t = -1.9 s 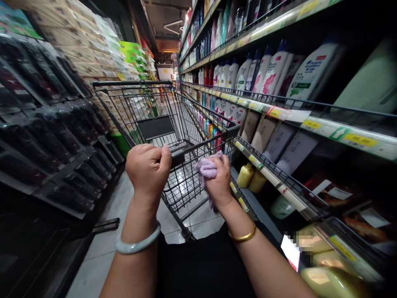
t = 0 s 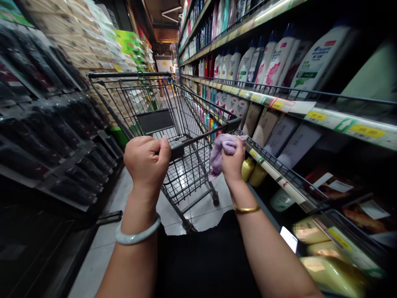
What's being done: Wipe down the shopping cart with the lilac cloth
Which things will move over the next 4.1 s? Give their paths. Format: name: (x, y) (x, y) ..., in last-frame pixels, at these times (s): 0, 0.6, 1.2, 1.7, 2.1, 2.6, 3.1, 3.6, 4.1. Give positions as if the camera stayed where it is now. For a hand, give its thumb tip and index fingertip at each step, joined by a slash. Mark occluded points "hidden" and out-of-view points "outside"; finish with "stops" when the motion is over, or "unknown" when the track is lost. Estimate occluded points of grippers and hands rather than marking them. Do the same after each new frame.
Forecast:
lilac cloth: (221, 151) (222, 150) (202, 158) (178, 180) (170, 191) (172, 192) (175, 191) (182, 184) hidden
left hand: (166, 137)/(159, 160) (165, 137)/(159, 160) (164, 138)/(158, 161) (168, 138)/(160, 158) (166, 138)/(159, 159) (166, 137)/(158, 159) (166, 137)/(159, 158) (163, 136)/(157, 158) (172, 137)/(172, 144)
right hand: (225, 147)/(227, 139) (223, 148)/(227, 138) (203, 162)/(199, 151) (179, 180)/(171, 178) (173, 185)/(167, 183) (174, 187)/(168, 185) (177, 189)/(169, 184) (183, 185)/(177, 179) (164, 199)/(156, 197)

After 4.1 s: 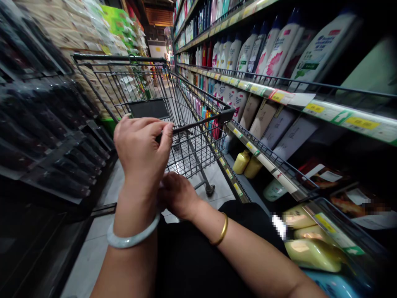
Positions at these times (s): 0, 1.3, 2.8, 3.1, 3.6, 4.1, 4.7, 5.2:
lilac cloth: hidden (193, 160) (201, 149) (191, 147) (220, 141) (230, 142) (234, 136) (229, 139)
black wire shopping cart: (164, 119) (161, 118) (147, 126) (145, 127) (147, 131) (169, 123) (182, 122) (182, 122)
left hand: (170, 125)/(170, 133) (180, 131)/(178, 130) (150, 139)/(150, 143) (142, 144)/(144, 149) (145, 145)/(146, 156) (153, 130)/(154, 142) (196, 134)/(182, 141) (193, 134)/(180, 140)
right hand: (162, 190)/(153, 188) (195, 160)/(189, 155) (200, 145)/(198, 138) (187, 146)/(187, 140) (223, 130)/(220, 127) (230, 134)/(232, 124) (229, 139)/(229, 129) (221, 143)/(225, 132)

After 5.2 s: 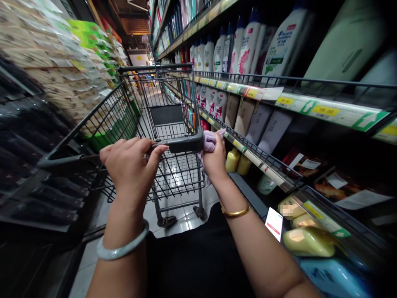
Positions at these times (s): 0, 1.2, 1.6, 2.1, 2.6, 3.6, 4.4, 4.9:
lilac cloth: (210, 142) (199, 158) (196, 161) (198, 156) (200, 150) (197, 147) (200, 144) (198, 148)
black wire shopping cart: (153, 133) (138, 131) (135, 131) (138, 134) (143, 135) (143, 133) (139, 132) (144, 131)
left hand: (166, 144)/(155, 152) (152, 146)/(141, 152) (152, 146)/(142, 152) (152, 145)/(143, 153) (154, 144)/(146, 147) (169, 146)/(156, 144) (167, 148)/(154, 145) (165, 148)/(152, 145)
right hand: (202, 147)/(205, 135) (197, 144)/(205, 140) (192, 147)/(196, 141) unknown

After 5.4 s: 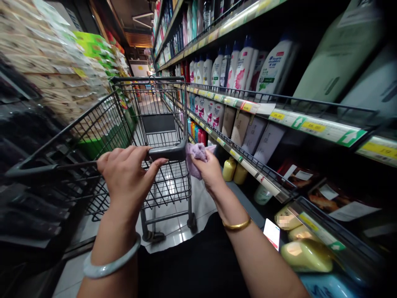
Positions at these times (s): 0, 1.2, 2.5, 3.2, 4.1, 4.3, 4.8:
lilac cloth: hidden (198, 153) (180, 172) (152, 195) (151, 206) (161, 192) (180, 177)
black wire shopping cart: (141, 140) (137, 140) (135, 143) (127, 143) (120, 139) (121, 137) (127, 136)
left hand: (165, 157)/(152, 153) (160, 154)/(152, 154) (157, 157)/(147, 154) (150, 159)/(139, 154) (158, 160)/(148, 143) (159, 158)/(151, 150) (156, 157)/(147, 149)

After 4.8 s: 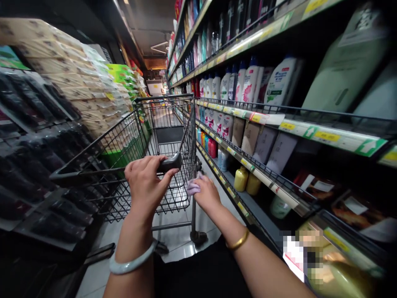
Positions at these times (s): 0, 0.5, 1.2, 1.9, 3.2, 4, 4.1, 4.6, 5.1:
lilac cloth: (194, 185) (192, 178) (189, 168) (172, 173) (163, 161) (168, 177) (173, 176) (158, 201) (153, 210)
black wire shopping cart: (152, 149) (160, 150) (159, 156) (154, 157) (152, 152) (155, 155) stops
left hand: (175, 166)/(167, 160) (176, 163)/(167, 162) (154, 169)/(159, 177) (124, 175)/(140, 183) (138, 161)/(137, 169) (144, 160)/(140, 162) (144, 159)/(141, 162) (142, 160)/(138, 162) (137, 160)/(135, 163)

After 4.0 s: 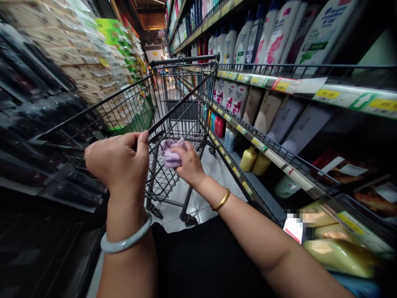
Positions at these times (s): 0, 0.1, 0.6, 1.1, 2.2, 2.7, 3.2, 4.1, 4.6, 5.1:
lilac cloth: (172, 153) (178, 153) (163, 177) (158, 185) (174, 157) (158, 158) (160, 149) (147, 142) (164, 143) (173, 146)
black wire shopping cart: (156, 128) (155, 128) (155, 128) (154, 128) hidden (154, 128) (151, 129) (145, 131) stops
right hand: (172, 163)/(166, 153) (175, 163)/(171, 153) (164, 181)/(162, 171) (164, 185)/(161, 178) (175, 163)/(172, 158) (161, 162)/(155, 152) (163, 155)/(155, 142) (151, 145)/(141, 137) (167, 150)/(160, 140) (175, 152)/(169, 143)

